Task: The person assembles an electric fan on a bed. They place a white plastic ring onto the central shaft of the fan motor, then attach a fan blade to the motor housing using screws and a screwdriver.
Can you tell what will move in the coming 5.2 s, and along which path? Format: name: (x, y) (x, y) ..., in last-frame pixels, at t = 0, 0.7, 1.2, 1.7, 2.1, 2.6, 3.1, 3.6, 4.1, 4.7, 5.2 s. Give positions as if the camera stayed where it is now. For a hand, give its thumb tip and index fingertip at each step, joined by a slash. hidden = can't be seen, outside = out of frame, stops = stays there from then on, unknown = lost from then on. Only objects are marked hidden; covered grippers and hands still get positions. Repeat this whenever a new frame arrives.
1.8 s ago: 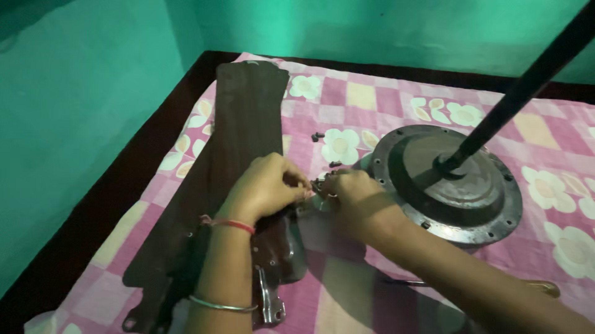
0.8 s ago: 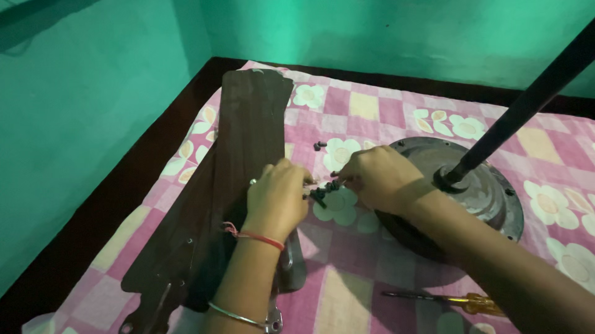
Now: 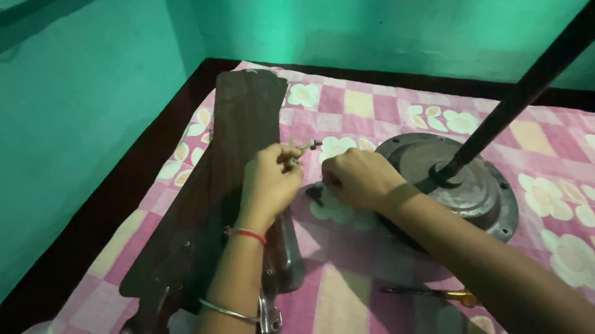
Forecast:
white plastic ring clamp: (296, 156) (419, 159) (489, 180) (494, 169) (496, 169) (492, 169) (496, 163) (508, 165) stops
small metal screw: hidden hidden (534, 190) hidden hidden hidden hidden hidden (487, 178) (476, 175) (480, 171)
left hand: (297, 168)/(298, 156) (393, 161)/(396, 150) (483, 191)/(471, 172) (480, 172)/(476, 154) (485, 175)/(476, 160) (477, 181)/(476, 157) (477, 178)/(482, 157) stops
right hand: (336, 183)/(334, 182) (465, 191)/(465, 181) (518, 183)/(508, 170) (493, 182)/(500, 163) (499, 172)/(498, 166) (499, 172)/(496, 159) (501, 168)/(498, 156) (526, 160)/(518, 145) (495, 191)/(506, 179) (484, 188)/(487, 177) (487, 180)/(489, 169)

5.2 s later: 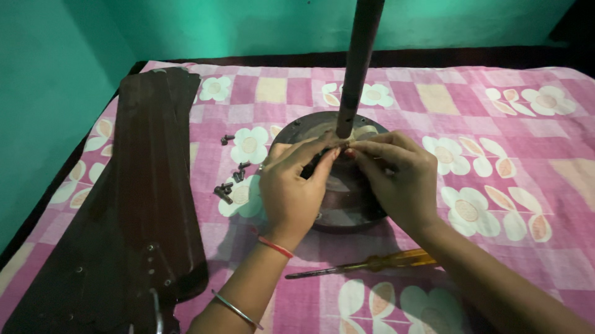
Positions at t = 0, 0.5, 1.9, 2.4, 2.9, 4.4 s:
yellow-handled screwdriver: (368, 264) (368, 264) (432, 238) (399, 202) (396, 225) (404, 229)
left hand: (335, 153)/(332, 134) (336, 153)/(332, 136) (336, 153)/(333, 138) stops
right hand: (354, 153)/(354, 142) (354, 149)/(357, 139) (450, 260)/(452, 244) (411, 226)/(402, 215) (410, 255)/(409, 239) (409, 256)/(414, 240)

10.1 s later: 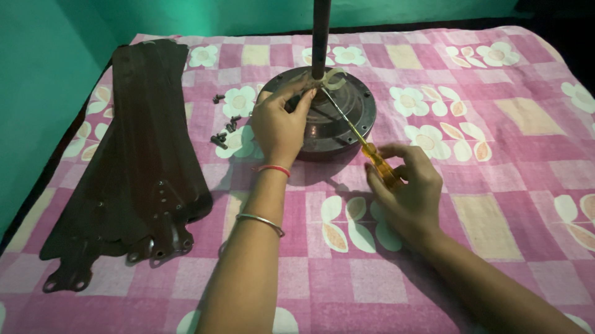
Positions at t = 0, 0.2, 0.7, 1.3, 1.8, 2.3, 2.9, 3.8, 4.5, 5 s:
right hand: (370, 166)/(382, 147) (373, 166)/(377, 154) (378, 165)/(381, 154) (378, 159)/(381, 147) (377, 160)/(379, 150) (378, 159)/(379, 149) (380, 157)/(382, 147) (379, 163)/(385, 148) (381, 157)/(385, 146) (380, 164)/(383, 150)

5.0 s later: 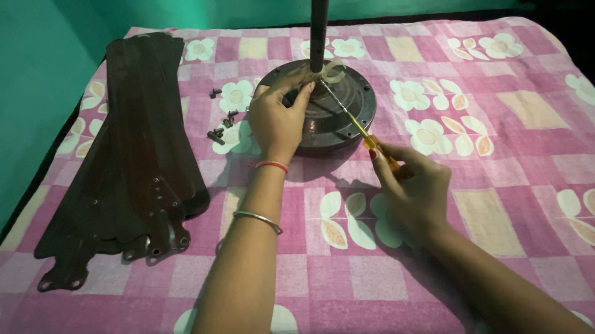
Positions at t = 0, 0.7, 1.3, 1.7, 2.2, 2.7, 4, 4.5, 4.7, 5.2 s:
left hand: (310, 86)/(300, 70) (310, 85)/(303, 69) (310, 88)/(301, 72) (310, 88)/(301, 71) (313, 87)/(305, 70) (310, 88)/(297, 67) (316, 92)/(308, 59) stops
right hand: (378, 158)/(380, 144) (373, 153)/(376, 140) (378, 154)/(386, 145) (377, 156)/(381, 146) (374, 154)/(375, 136) (371, 157)/(375, 133) (364, 158)/(363, 137) (371, 152)/(371, 126) (365, 156)/(366, 133) (361, 157)/(359, 131)

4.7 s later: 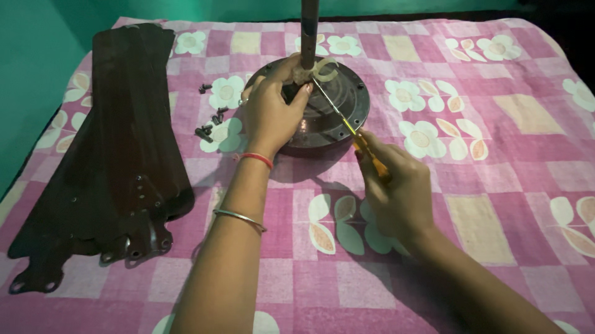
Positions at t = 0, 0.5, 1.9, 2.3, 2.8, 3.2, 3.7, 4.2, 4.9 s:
yellow-handled screwdriver: (355, 135) (351, 137) (407, 145) (382, 159) (398, 143) stops
left hand: (310, 90)/(301, 58) (309, 89)/(301, 56) (266, 79)/(258, 62) (242, 89)/(240, 80) (244, 77)/(253, 70) (240, 77)/(248, 71) (249, 78)/(255, 66) (226, 72)/(223, 62) (157, 84)/(156, 76)
right hand: (360, 157)/(362, 133) (355, 157)/(353, 131) (423, 131)/(423, 115) (392, 111)/(402, 130) (349, 90)/(343, 101) (351, 87)/(341, 83) (361, 79)/(353, 72) (362, 55)/(366, 36) (209, 89)/(199, 90)

